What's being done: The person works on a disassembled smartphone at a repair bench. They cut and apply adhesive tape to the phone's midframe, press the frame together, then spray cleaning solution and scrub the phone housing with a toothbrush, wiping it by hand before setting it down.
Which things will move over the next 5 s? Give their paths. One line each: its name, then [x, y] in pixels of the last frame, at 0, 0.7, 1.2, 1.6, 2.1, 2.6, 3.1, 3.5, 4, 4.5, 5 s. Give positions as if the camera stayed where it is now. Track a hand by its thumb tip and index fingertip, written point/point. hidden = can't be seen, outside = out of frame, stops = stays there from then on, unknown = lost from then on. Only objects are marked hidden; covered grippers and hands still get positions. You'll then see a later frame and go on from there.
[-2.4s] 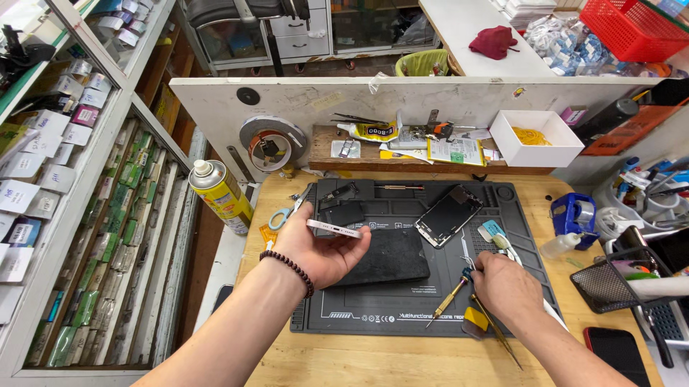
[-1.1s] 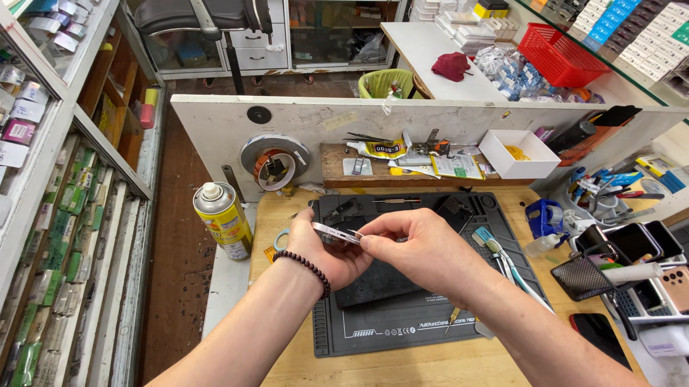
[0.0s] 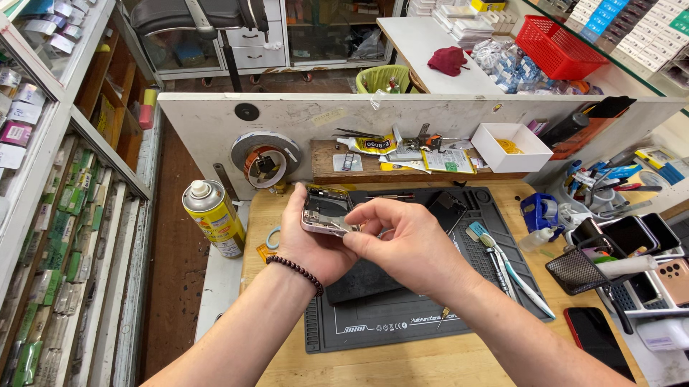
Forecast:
pink smartphone housing: [326, 215] [329, 217] [330, 219] [332, 224] [329, 226] [330, 228] [321, 228] [322, 234] [326, 231] [329, 230] [327, 220]
curved metal tweezers: [355, 228] [358, 223] [355, 213] [355, 221] [353, 224] [354, 231] [353, 216] [350, 216] [343, 233] [348, 235] [352, 219]
left hand: [297, 186]/[347, 191] [301, 193]/[349, 196] [305, 208]/[345, 207] [301, 204]/[340, 213] [294, 201]/[334, 217] [296, 200]/[332, 219] [295, 211]/[334, 213] [289, 201]/[330, 223] [295, 194]/[335, 221] [306, 191]/[334, 221] [306, 193]/[340, 212]
right hand: [349, 239]/[346, 227] [356, 231]/[352, 228] [359, 218]/[349, 215] [356, 225]/[350, 226] [349, 233]/[354, 221] [354, 239]/[360, 226] [362, 222]/[352, 219] [356, 228]/[352, 227] [348, 241]/[339, 237] [344, 241]/[347, 232] [348, 229]/[344, 218]

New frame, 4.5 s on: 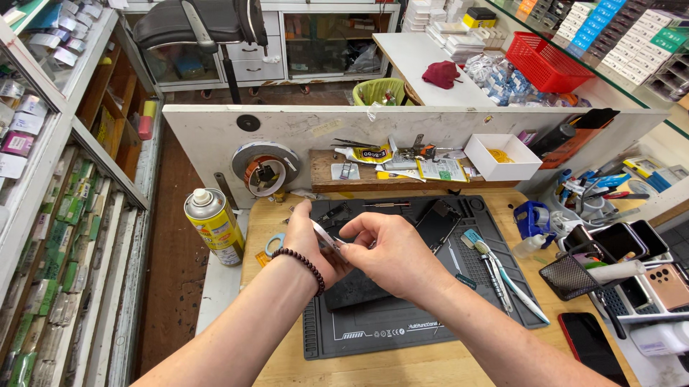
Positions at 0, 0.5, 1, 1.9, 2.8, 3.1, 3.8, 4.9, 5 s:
curved metal tweezers: [344, 243] [349, 228] [344, 230] [347, 239] [354, 243] [348, 241] [347, 242] [341, 228] [340, 228]
left hand: [303, 201]/[331, 230] [303, 203]/[337, 221] [303, 206]/[336, 226] [297, 196]/[321, 218] [303, 201]/[325, 226] [299, 205]/[330, 223] [302, 211]/[335, 228] [298, 207]/[333, 219] [298, 202]/[333, 220]
right hand: [341, 249]/[344, 240] [345, 237]/[341, 226] [341, 238]/[340, 238] [345, 243]/[347, 249] [343, 252]/[348, 247] [343, 247]/[347, 235] [344, 248]/[347, 239] [341, 234]/[340, 237] [341, 237]/[340, 240]

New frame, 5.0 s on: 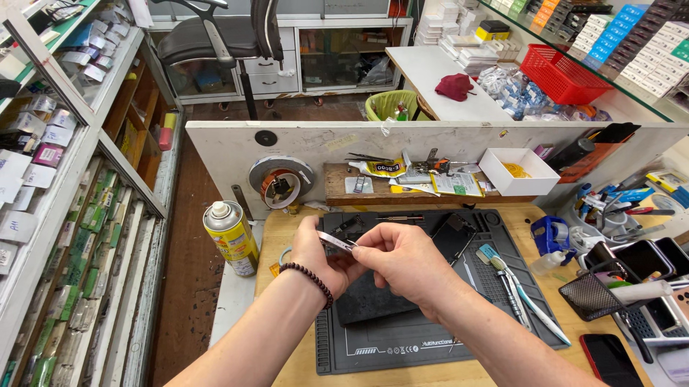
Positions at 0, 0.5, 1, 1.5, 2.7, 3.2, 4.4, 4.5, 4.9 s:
pink smartphone housing: [335, 243] [333, 242] [336, 248] [334, 239] [343, 253] [335, 252] [328, 231] stops
curved metal tweezers: [354, 244] [359, 254] [377, 256] [362, 240] [396, 282] [396, 282] [396, 282] hidden hidden
white and teal toothbrush: [529, 299] [529, 299] [529, 299] [529, 299] [529, 299] [520, 275] [374, 251] [358, 253] [363, 241]
left hand: [312, 216]/[347, 234] [311, 208]/[333, 231] [311, 212]/[334, 234] [310, 224]/[341, 229] [323, 230]/[348, 248] [311, 232]/[341, 247] [301, 219]/[336, 222] stops
right hand: [355, 253]/[354, 256] [355, 260]/[358, 258] [379, 261]/[381, 248] [362, 246]/[357, 245] [463, 264]/[466, 255] [506, 277]/[510, 268] [378, 258]/[361, 219] [365, 252]/[352, 217] [366, 257]/[347, 222]

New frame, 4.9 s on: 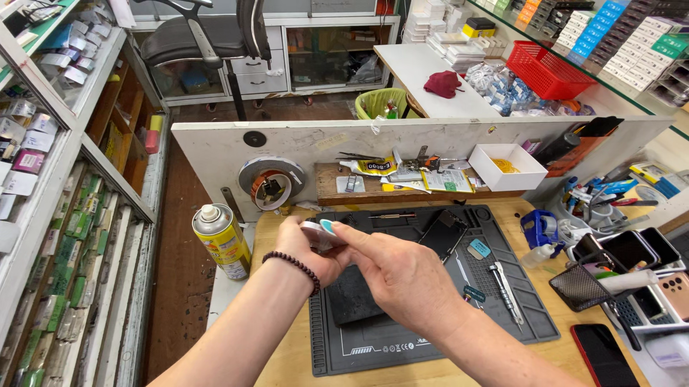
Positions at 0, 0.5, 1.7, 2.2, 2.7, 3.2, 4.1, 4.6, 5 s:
white and teal toothbrush: [349, 243] [368, 225] [358, 231] [363, 231] [370, 218] [374, 234] [382, 230] [356, 242] [355, 238]
right hand: [358, 256]/[338, 222] [359, 250]/[341, 219] [351, 247]/[333, 212] [358, 259]/[337, 227] [356, 246]/[340, 215] [359, 257]/[340, 224] [365, 248]/[348, 211] [345, 253]/[328, 218] [354, 262]/[334, 228]

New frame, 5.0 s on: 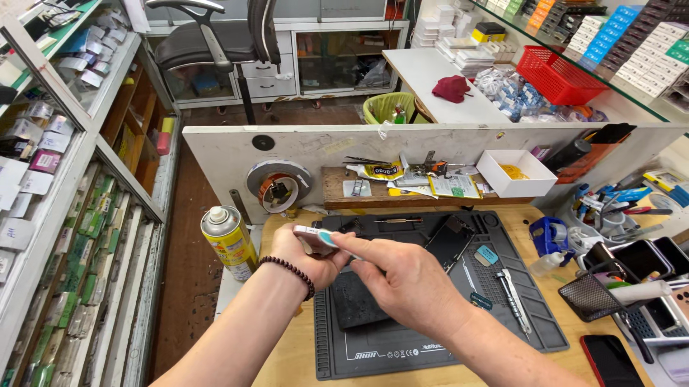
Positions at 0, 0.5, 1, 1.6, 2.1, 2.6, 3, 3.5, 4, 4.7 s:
pink smartphone housing: [315, 239] [320, 240] [322, 240] [319, 234] [327, 232] [329, 234] stops
white and teal toothbrush: [350, 254] [360, 246] [357, 253] [367, 236] [362, 243] [361, 245] [364, 240] [373, 245] [363, 249] [367, 246]
right hand: [357, 268]/[338, 234] [360, 259]/[344, 224] [352, 260]/[335, 224] [369, 250]/[356, 217] [358, 245]/[344, 211] [363, 256]/[346, 227] [361, 246]/[349, 211] [374, 260]/[357, 225] [363, 256]/[349, 221] [369, 257]/[353, 226]

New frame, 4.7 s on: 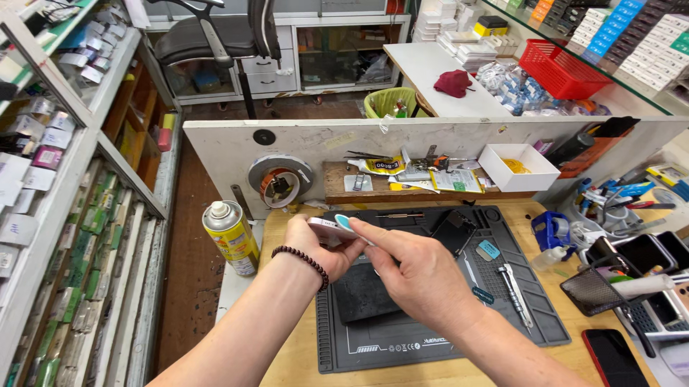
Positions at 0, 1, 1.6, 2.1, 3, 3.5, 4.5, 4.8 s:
pink smartphone housing: [333, 230] [338, 238] [333, 233] [340, 233] [344, 235] [356, 229] [346, 234] [345, 238]
white and teal toothbrush: [367, 241] [374, 247] [378, 244] [379, 236] [382, 249] [405, 230] [383, 246] [404, 239]
left hand: [307, 219]/[339, 221] [314, 226]/[343, 226] [305, 223]/[340, 221] [314, 222]/[345, 220] [318, 222]/[347, 227] [332, 219]/[368, 218] [327, 224]/[357, 225] [318, 226]/[353, 233]
right hand: [369, 251]/[353, 220] [375, 261]/[359, 227] [380, 257]/[364, 225] [381, 247]/[372, 217] [382, 260]/[369, 228] [404, 237]/[393, 199] [385, 254]/[373, 221] [401, 248]/[394, 214]

